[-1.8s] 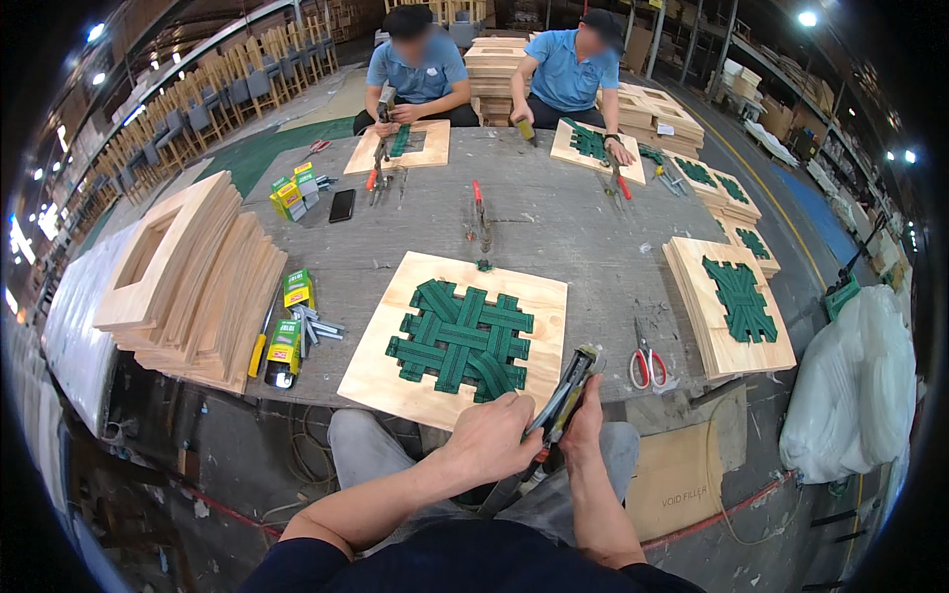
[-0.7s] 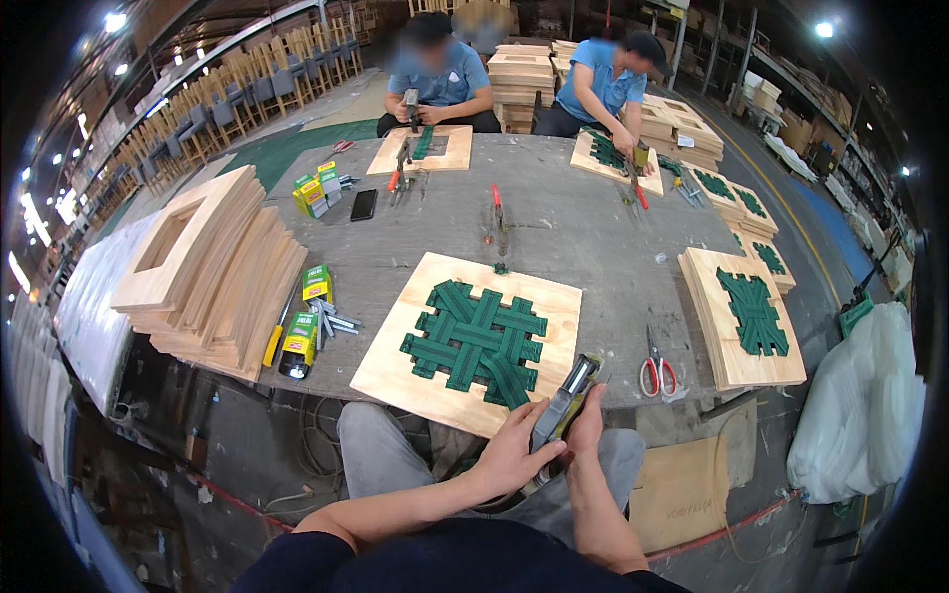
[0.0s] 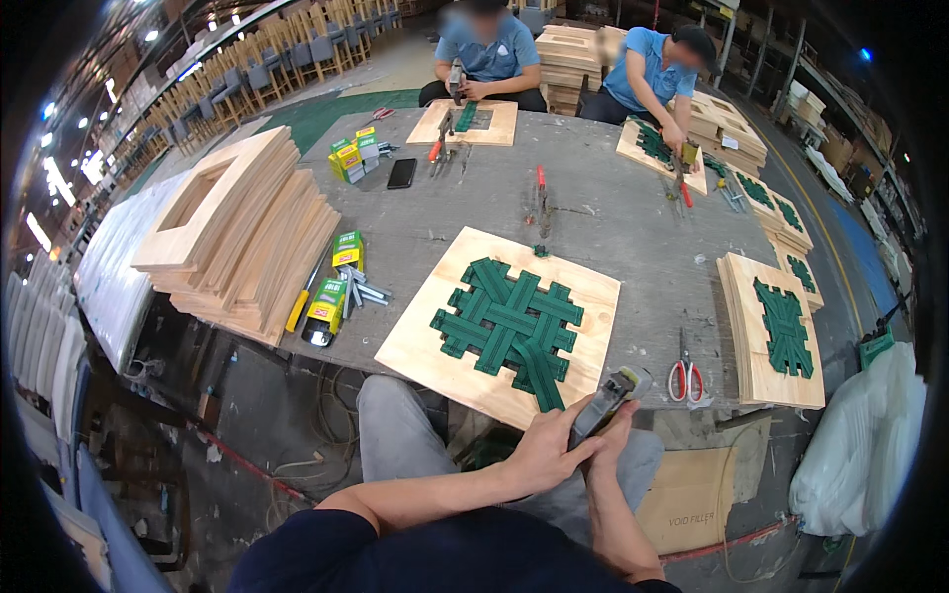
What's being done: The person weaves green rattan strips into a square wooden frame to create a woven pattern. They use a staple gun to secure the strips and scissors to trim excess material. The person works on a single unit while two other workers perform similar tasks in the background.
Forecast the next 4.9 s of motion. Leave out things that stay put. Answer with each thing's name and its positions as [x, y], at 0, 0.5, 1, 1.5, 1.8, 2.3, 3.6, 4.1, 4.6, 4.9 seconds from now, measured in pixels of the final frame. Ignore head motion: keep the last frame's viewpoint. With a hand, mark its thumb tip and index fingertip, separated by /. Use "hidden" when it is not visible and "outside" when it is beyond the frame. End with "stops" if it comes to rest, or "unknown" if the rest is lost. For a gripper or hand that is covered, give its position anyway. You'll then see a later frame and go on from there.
pneumatic staple gun: [603, 406] [652, 369] [654, 342] stops
long green webbing strap: [544, 385] [544, 385] [544, 385] [544, 385] [527, 390] [565, 417] [602, 437] [635, 452] [640, 444] [612, 436]
left hand: [602, 440]/[593, 393] [558, 431]/[557, 420] [494, 404]/[507, 422] [478, 399]/[492, 416] [482, 409]/[492, 435] [589, 442]/[602, 463] [520, 432]/[552, 388] [510, 423]/[544, 389] [517, 424]/[553, 410] [522, 423]/[556, 412]
right hand: [639, 401]/[607, 390] [677, 344]/[662, 357] [664, 322]/[676, 332] [569, 428]/[573, 428] [540, 459]/[544, 457] [597, 476]/[582, 485] [551, 426]/[540, 443] [561, 475]/[551, 492] [565, 485]/[560, 501] [564, 486]/[561, 503]

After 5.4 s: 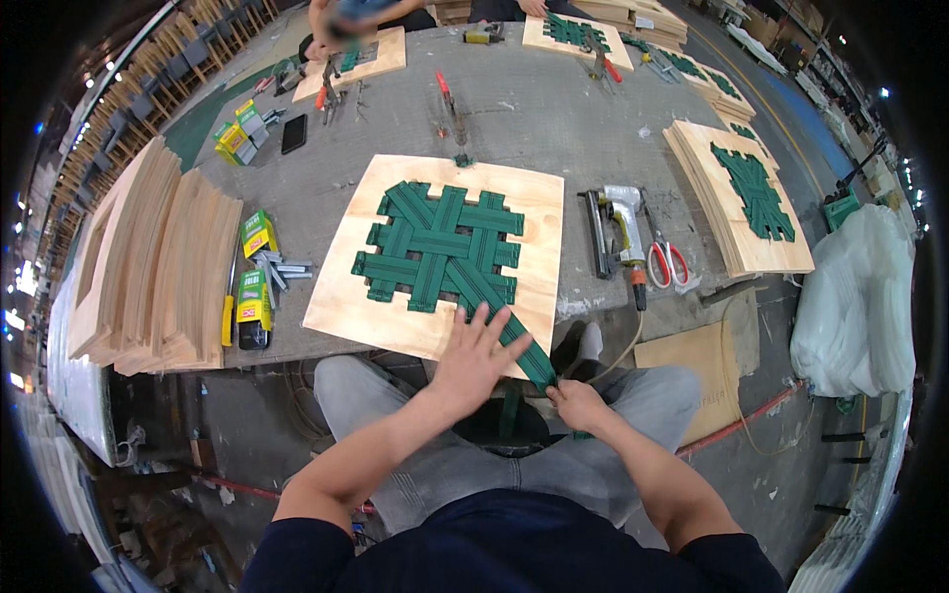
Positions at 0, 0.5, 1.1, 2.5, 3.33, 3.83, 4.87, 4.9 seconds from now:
pneumatic staple gun: [621, 231] [621, 231] [621, 231] [543, 324] [522, 341] [566, 334] [524, 322] [523, 323]
long green webbing strap: [532, 360] [523, 347] [512, 345] [539, 345] [518, 316] [535, 371] [467, 339] [466, 339]
left hand: [507, 373]/[534, 349] [554, 382]/[558, 358] [552, 378]/[556, 363] [559, 370]/[562, 357] [560, 370]/[559, 353] [552, 379]/[572, 395] [473, 261]/[486, 268] [473, 260]/[486, 268]
right hand: [547, 389]/[555, 396] [544, 388]/[539, 389] [617, 259]/[625, 252] [527, 335]/[533, 321] [510, 349]/[519, 332] [547, 328]/[558, 319] [517, 325]/[525, 313] [516, 326]/[525, 314]

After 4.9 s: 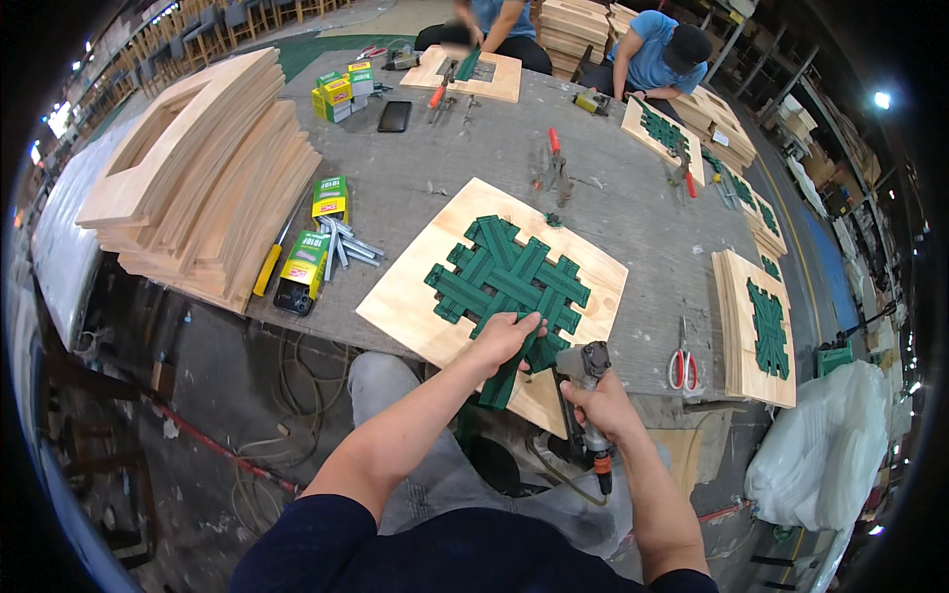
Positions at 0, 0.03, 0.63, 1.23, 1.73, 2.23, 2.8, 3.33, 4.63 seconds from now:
pneumatic staple gun: [584, 385] [583, 386] [568, 395] [658, 372] [640, 333] [657, 333] stops
red-handled scissors: [684, 363] [684, 363] [684, 363] [684, 363] [684, 363] [679, 361] [604, 375] [588, 371] [690, 366]
long green webbing strap: [503, 380] [502, 380] [501, 382] [490, 386] [484, 382] [489, 383] [507, 382] [511, 383] [458, 337]
left hand: [538, 315]/[543, 324] [538, 315]/[543, 324] [536, 313]/[541, 323] [531, 316]/[531, 328] [530, 319]/[528, 332] [530, 320]/[528, 331] [548, 327]/[550, 339] [553, 337]/[554, 349] [482, 272]/[485, 259]
right hand: [562, 384]/[568, 376] [561, 385]/[567, 376] [548, 396]/[556, 376] [659, 333]/[657, 338] [645, 322]/[649, 342] [673, 368]/[687, 345] [603, 397]/[607, 365] [590, 381]/[587, 362] [651, 334]/[673, 327]

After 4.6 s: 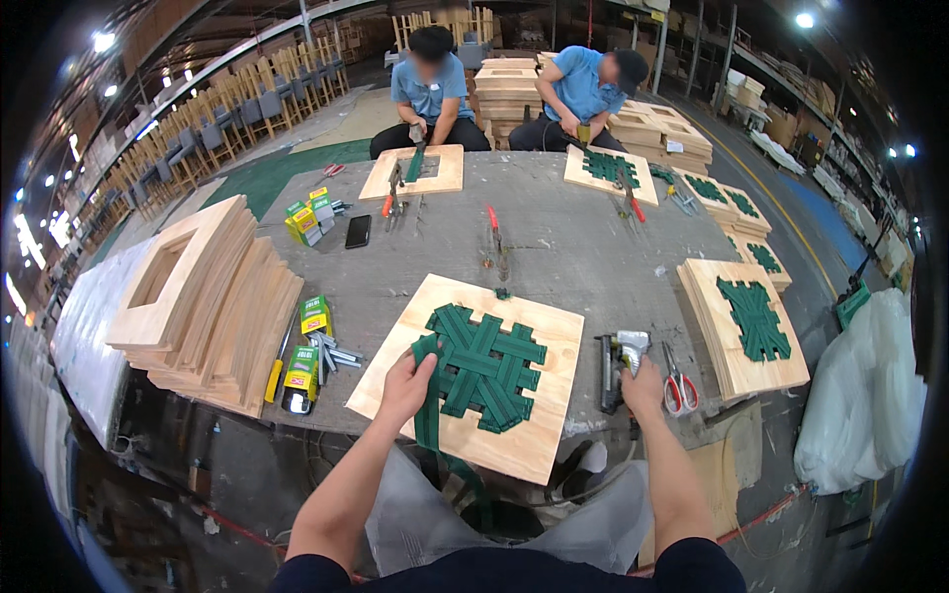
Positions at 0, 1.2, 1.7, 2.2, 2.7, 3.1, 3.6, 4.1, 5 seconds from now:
pneumatic staple gun: [623, 365] [646, 349] stops
square wooden frame with green weave: [474, 366] [474, 366] [474, 366] [474, 367] [514, 332] [519, 388] [465, 382] [479, 375] [477, 364]
long green webbing strap: [427, 415] [434, 424] [430, 432] [430, 441] [418, 476] [452, 484] [496, 491] [510, 496] [449, 461]
red-handled toggle clamp: [497, 246] [508, 244] [492, 227] stops
left hand: [433, 358]/[437, 346] [454, 376]/[448, 371] [452, 365]/[444, 360] [434, 367]/[436, 363] [407, 456]/[415, 449] [413, 437]/[444, 438] [485, 452]/[497, 441] [525, 477]/[532, 477] [460, 406]/[467, 397]
right hand: [623, 368]/[645, 353] [479, 184]/[486, 192] [557, 325]/[556, 320] [531, 471]/[526, 468] [601, 375]/[602, 369] [653, 398]/[632, 387] [584, 366]/[583, 358] [565, 470]/[561, 468] [590, 429]/[590, 433]

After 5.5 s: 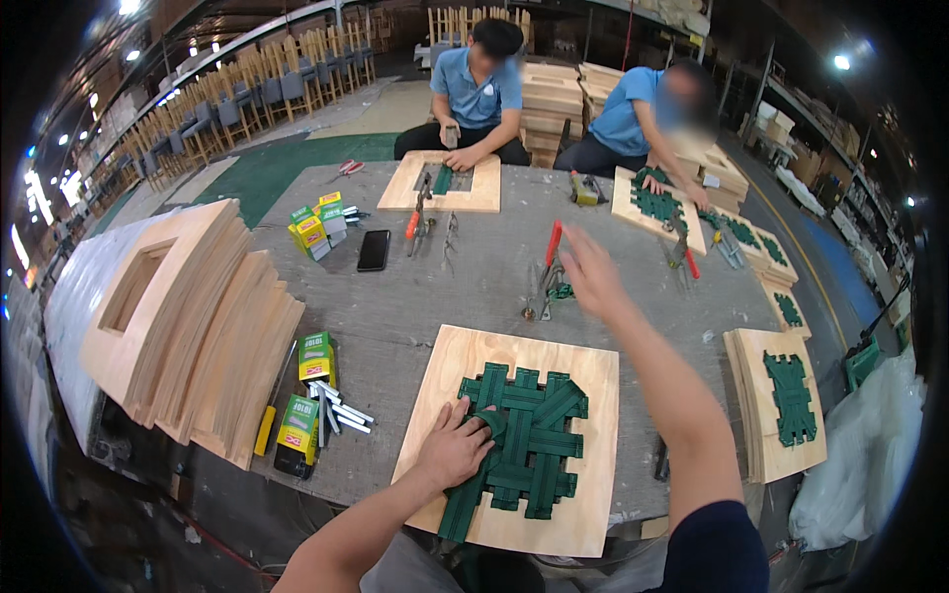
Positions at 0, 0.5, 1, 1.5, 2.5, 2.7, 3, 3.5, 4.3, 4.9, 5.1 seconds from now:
long green webbing strap: [461, 507] [460, 511] [461, 512] [452, 504] [564, 521] [575, 503] [559, 482] [584, 503] [585, 513] [582, 499] [583, 503]
red-handled toggle clamp: [547, 273] [551, 312] [545, 296] stops
left hand: [491, 445]/[489, 428] [485, 459]/[493, 437] [487, 448]/[487, 429] [480, 434]/[475, 419] [519, 442]/[512, 434] [525, 438]/[513, 425] [523, 438]/[510, 427] [527, 439]/[515, 430] [503, 410]/[504, 407] [504, 410]/[502, 407] [504, 409]/[497, 414]
right hand: [566, 257]/[566, 230] [515, 234]/[529, 227] [574, 278]/[573, 266] [592, 533]/[588, 523] [588, 568]/[595, 547] [605, 552]/[618, 532] [582, 528]/[587, 505] [516, 457]/[512, 449] [554, 412]/[526, 432] [537, 403]/[520, 427] [539, 403]/[519, 426]

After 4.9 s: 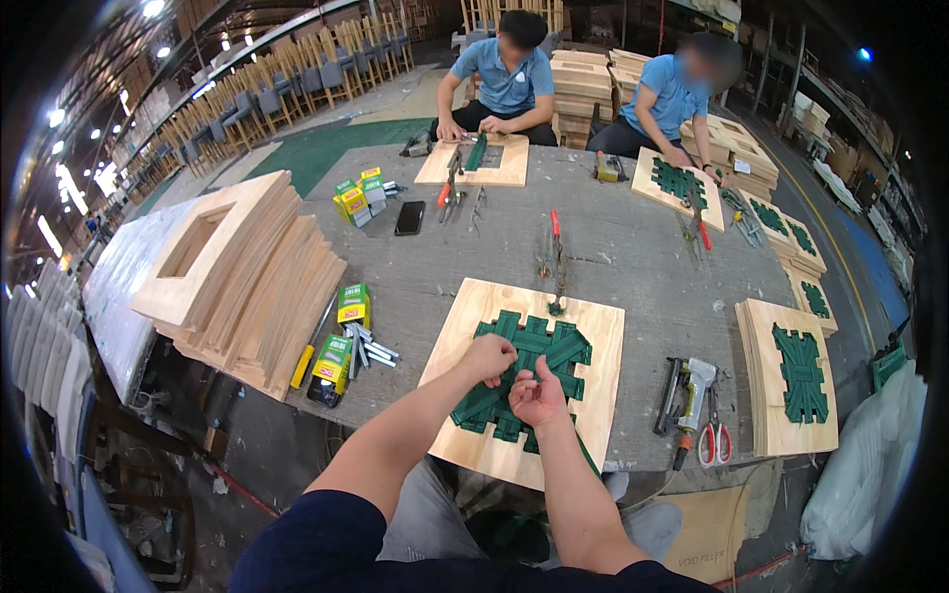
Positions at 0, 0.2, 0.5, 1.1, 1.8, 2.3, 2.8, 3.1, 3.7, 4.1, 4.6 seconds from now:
long green webbing strap: [584, 451] [585, 454] [584, 461] [571, 450] [577, 452] [572, 448] [570, 452] [565, 452] [569, 440] stops
left hand: [516, 357]/[516, 356] [517, 356]/[511, 362] [519, 356]/[511, 361] [505, 320]/[503, 328] [513, 340]/[514, 348] [508, 349]/[508, 343] [501, 347]/[506, 354] [488, 353]/[487, 344] [511, 355]/[512, 353] [479, 348]/[485, 318] [485, 351]/[493, 322]
right hand: [547, 352]/[529, 372] [548, 352]/[528, 371] [550, 354]/[526, 366] [597, 486]/[622, 462] [583, 413]/[589, 387] [523, 342]/[530, 340] [519, 355]/[517, 346] [517, 353]/[515, 346] [510, 329]/[509, 325] [499, 313]/[501, 312] [499, 315]/[504, 310]

